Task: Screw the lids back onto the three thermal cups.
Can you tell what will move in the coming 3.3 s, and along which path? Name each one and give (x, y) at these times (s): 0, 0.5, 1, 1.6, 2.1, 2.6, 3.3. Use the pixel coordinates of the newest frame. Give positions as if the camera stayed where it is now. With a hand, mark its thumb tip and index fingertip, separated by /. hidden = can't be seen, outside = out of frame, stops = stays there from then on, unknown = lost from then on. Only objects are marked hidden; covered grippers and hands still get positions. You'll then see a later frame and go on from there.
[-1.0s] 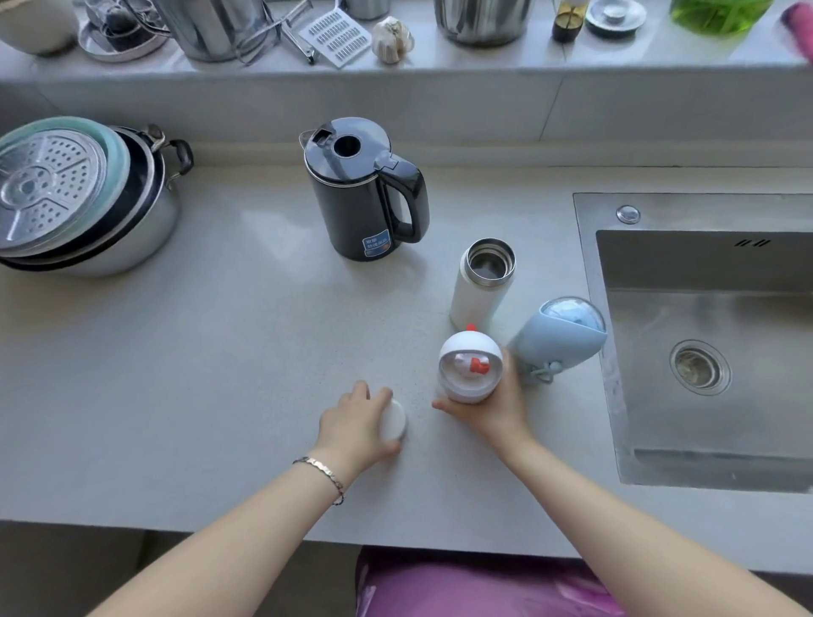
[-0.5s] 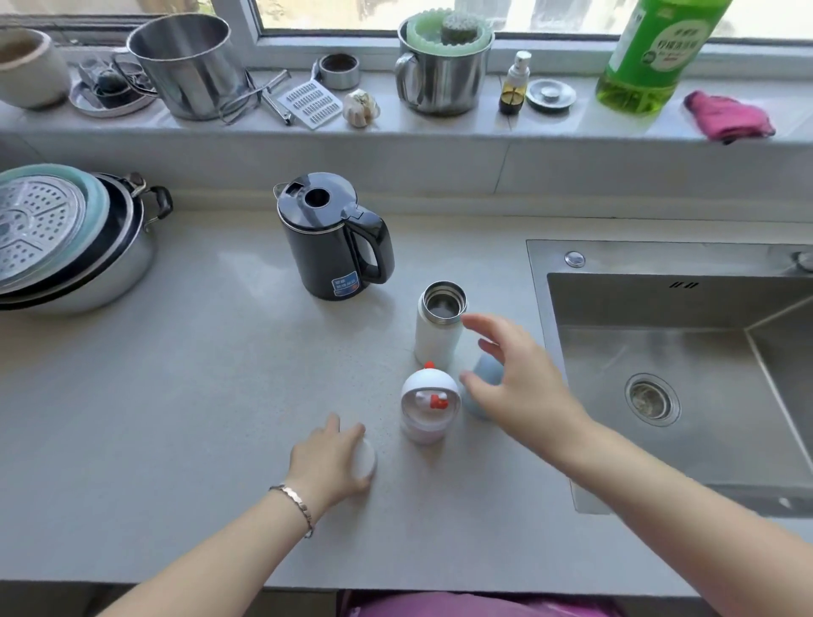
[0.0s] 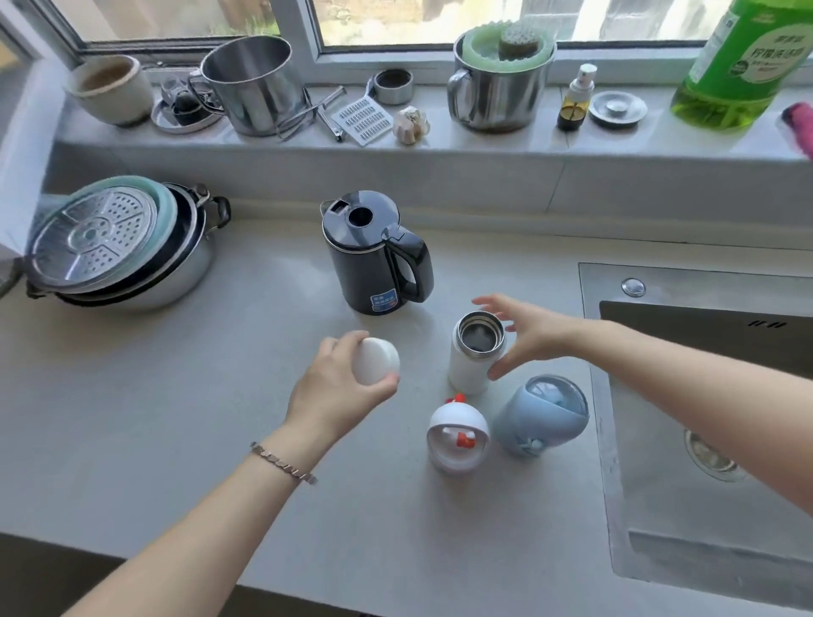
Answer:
white round lid: (375, 361) (443, 285) (493, 266) (481, 284) (478, 285) (496, 295) (484, 350)
white steel-rimmed thermal cup: (475, 354) (489, 326) (503, 341) (494, 344) (493, 338) (499, 353) (481, 383)
left hand: (395, 369)/(371, 330) (466, 303)/(453, 254) (546, 291)/(484, 228) (471, 323)/(544, 238) (496, 309)/(496, 237) (535, 304)/(508, 272) (499, 373)/(500, 337)
right hand: (489, 380)/(469, 306) (474, 355)/(477, 311) (465, 328)/(486, 279) (447, 329)/(467, 273) (455, 332)/(467, 275) (472, 358)/(478, 306) (546, 345)/(532, 334)

